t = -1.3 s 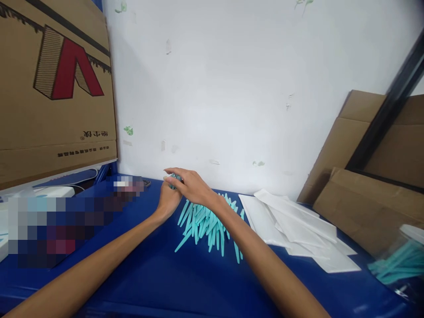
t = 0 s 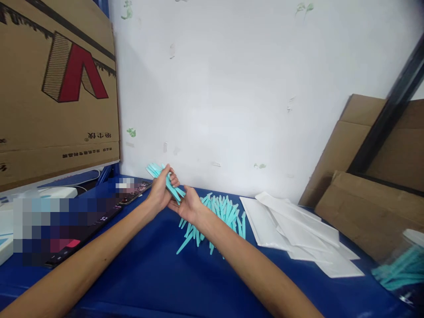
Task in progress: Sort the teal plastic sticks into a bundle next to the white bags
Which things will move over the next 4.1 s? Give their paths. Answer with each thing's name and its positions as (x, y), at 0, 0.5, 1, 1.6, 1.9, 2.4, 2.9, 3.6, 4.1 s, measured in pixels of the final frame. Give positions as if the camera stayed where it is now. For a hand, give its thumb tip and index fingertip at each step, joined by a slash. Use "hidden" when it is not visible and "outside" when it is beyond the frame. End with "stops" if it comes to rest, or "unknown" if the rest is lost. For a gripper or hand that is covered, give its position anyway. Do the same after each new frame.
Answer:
bundle of teal plastic sticks: (166, 182) (175, 192) (186, 211) (192, 208) (192, 211) (192, 209) (193, 214) (194, 212) (196, 210)
left hand: (173, 165)/(172, 172) (189, 180)/(186, 183) (203, 209)/(205, 212) (209, 196)/(211, 202) (212, 202)/(205, 216) (201, 207)/(210, 208) (196, 213)/(203, 222) (196, 212)/(204, 218) (193, 210)/(204, 219)
right hand: (182, 187)/(177, 188) (188, 185)/(183, 186) (204, 193)/(207, 204) (209, 190)/(200, 192) (209, 191)/(199, 196) (207, 193)/(201, 197) (203, 195)/(202, 202) (207, 192)/(202, 197) (208, 191)/(201, 193)

